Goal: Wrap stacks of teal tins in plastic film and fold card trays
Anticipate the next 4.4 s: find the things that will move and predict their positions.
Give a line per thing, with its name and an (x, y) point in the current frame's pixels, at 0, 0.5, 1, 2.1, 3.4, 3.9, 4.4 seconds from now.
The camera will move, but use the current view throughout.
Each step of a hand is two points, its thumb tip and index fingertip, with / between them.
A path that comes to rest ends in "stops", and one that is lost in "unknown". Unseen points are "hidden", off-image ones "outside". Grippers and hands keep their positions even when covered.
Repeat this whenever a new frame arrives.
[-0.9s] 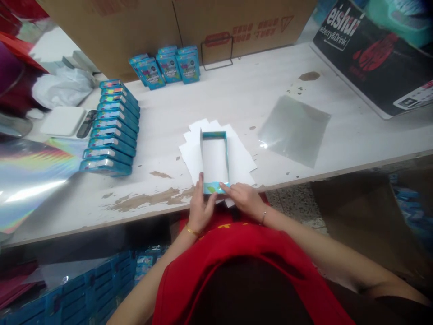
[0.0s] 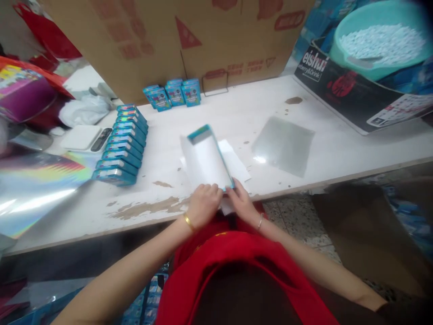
teal and white card tray: (208, 162) (207, 169) (211, 181) (212, 169) (209, 153) stops
stack of teal tins: (186, 92) (186, 92) (186, 92) (186, 92) (186, 93) (169, 97) (170, 95)
left hand: (217, 195)/(217, 198) (216, 195)/(222, 195) (226, 197)/(225, 177) (205, 182)/(203, 184) (190, 101)/(191, 81) (175, 110)/(173, 84) (175, 107)/(175, 82)
right hand: (228, 189)/(227, 178) (226, 185)/(224, 175) (233, 163)/(226, 165) (229, 175)/(229, 176) unknown

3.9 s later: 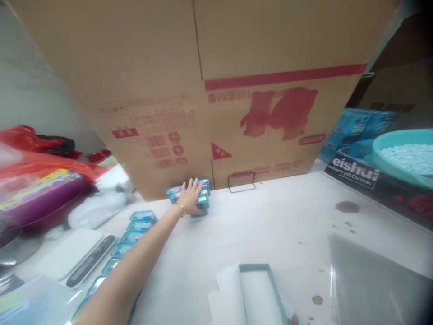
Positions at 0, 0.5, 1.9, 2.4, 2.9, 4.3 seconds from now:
stack of teal tins: (198, 197) (199, 196) (262, 293) stops
stack of teal tins: (175, 194) (175, 194) (185, 196) (203, 193) (207, 216) outside
left hand: (202, 212)/(203, 184) (204, 211)/(206, 183) (188, 203)/(182, 184) (209, 203)/(206, 178) (211, 222)/(201, 193) outside

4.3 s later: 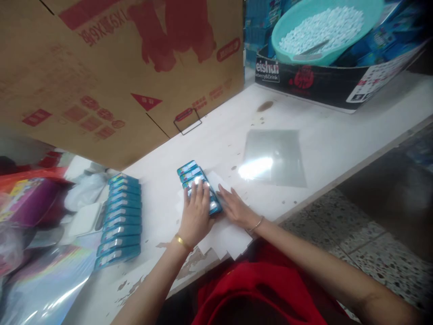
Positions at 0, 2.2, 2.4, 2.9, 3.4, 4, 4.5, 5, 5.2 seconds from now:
teal and white card tray: (202, 193) (202, 193) (202, 193) (201, 196) (200, 200) (193, 282) (207, 266) (214, 258) (216, 250)
stack of teal tins: (191, 175) (191, 175) (191, 175) (190, 179) (190, 180) (186, 244) (202, 232) (209, 224) (213, 219)
stack of teal tins: (206, 200) (202, 211) (202, 211) (205, 203) (203, 208) (191, 310) (203, 290) (213, 281) (216, 270)
clear plastic film sleeve: (273, 157) (253, 151) (255, 157) (230, 174) (229, 165) (217, 181) (216, 171) (211, 170) (217, 168)
right hand: (223, 206)/(216, 191) (268, 168)/(260, 158) (261, 169)/(251, 163) (222, 196)/(218, 198) (229, 182)/(226, 184) (213, 212)/(215, 214) (214, 201)/(212, 203) (208, 199)/(203, 197) (215, 196)/(208, 194)

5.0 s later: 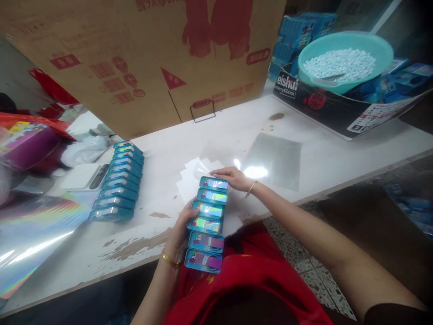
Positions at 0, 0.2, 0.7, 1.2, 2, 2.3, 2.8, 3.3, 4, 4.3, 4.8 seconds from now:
teal and white card tray: (208, 227) (211, 222) (214, 225) (213, 216) (207, 214) (207, 214) (207, 214) (207, 214) (207, 214) (201, 226) (200, 226)
stack of teal tins: (211, 197) (215, 194) (218, 199) (216, 189) (212, 189) (212, 189) (212, 189) (212, 189) (212, 189) (198, 198) (192, 205)
stack of teal tins: (206, 243) (209, 235) (209, 242) (209, 227) (203, 224) (203, 224) (203, 224) (203, 224) (203, 224) (203, 239) (206, 241)
clear plastic film sleeve: (216, 158) (222, 158) (224, 160) (220, 157) (222, 160) (220, 156) (214, 158) (208, 158) (210, 171) (200, 196) (198, 219)
left hand: (202, 209)/(206, 198) (204, 205)/(207, 195) (205, 209)/(205, 192) (207, 198)/(212, 192) (203, 173)/(203, 176) (203, 173)/(199, 179) (202, 170)/(197, 178) (196, 175)/(191, 184) (192, 199)/(190, 205) (189, 236)/(186, 244) (200, 263)/(198, 272)
right hand: (214, 177)/(209, 175) (218, 178)/(212, 175) (222, 175)/(214, 175) (221, 171)/(214, 164) (233, 176)/(234, 179) (231, 178)/(232, 179) (232, 178)/(231, 182) (226, 179)/(226, 185) (223, 200)/(226, 205) (225, 232)/(228, 235) (226, 243)/(230, 246)

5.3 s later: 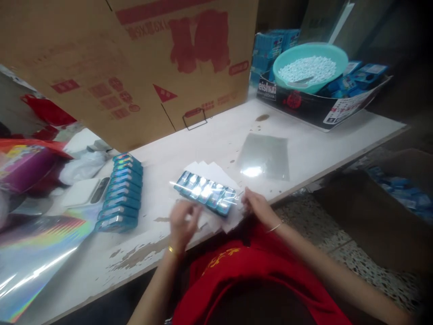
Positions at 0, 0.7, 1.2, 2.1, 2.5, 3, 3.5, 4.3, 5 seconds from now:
teal and white card tray: (206, 196) (209, 191) (212, 184) (204, 142) (202, 143) (206, 145) stops
stack of teal tins: (192, 184) (192, 184) (196, 180) (192, 137) (192, 136) (194, 138) stops
stack of teal tins: (221, 199) (222, 185) (224, 179) (215, 133) stops
clear plastic film sleeve: (206, 190) (209, 185) (211, 180) (203, 135) (201, 133) (204, 135) stops
teal and white card tray: (216, 179) (216, 179) (216, 179) (216, 179) (216, 179) (216, 179) (216, 193) (209, 202) (210, 198)
left hand: (199, 207)/(198, 205) (175, 188)/(183, 188) (180, 184)/(185, 184) (179, 133)/(176, 138) (181, 129)/(177, 130) (233, 228)/(230, 215) (216, 213)/(217, 220) (205, 241)/(211, 236) (219, 218)/(218, 218)
right hand: (245, 190)/(243, 204) (235, 181)/(232, 185) (238, 173)/(233, 176) (223, 119)/(229, 126) (219, 117)/(223, 120) (239, 205)/(233, 195) (244, 215)/(235, 190) (239, 214)/(234, 216) (236, 217)/(231, 216)

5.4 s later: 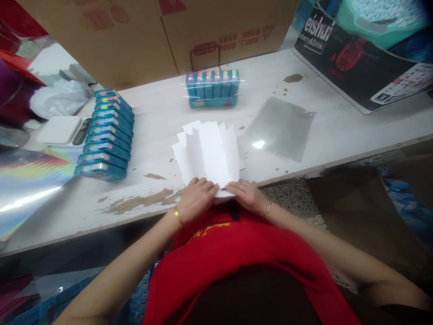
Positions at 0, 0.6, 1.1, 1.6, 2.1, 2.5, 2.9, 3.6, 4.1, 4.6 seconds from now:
teal and white card tray: (213, 159) (210, 155) (213, 153) (211, 142) (209, 146) (197, 161) (204, 155) stops
left hand: (217, 199)/(219, 187) (207, 183)/(185, 162) (217, 183)/(199, 165) (213, 180)/(214, 187) (222, 185)/(226, 186) (229, 188)/(227, 186) (198, 171)/(196, 177) (195, 173)/(194, 170) (193, 169)/(188, 172) (194, 171)/(190, 177)
right hand: (236, 193)/(225, 185) (232, 189)/(221, 177) (223, 186)/(219, 182) (230, 183)/(241, 161) (232, 180)/(237, 161) (228, 176)/(226, 162) (233, 144)/(226, 143) (224, 163)/(223, 167) (217, 167)/(221, 165) (218, 169)/(222, 167)

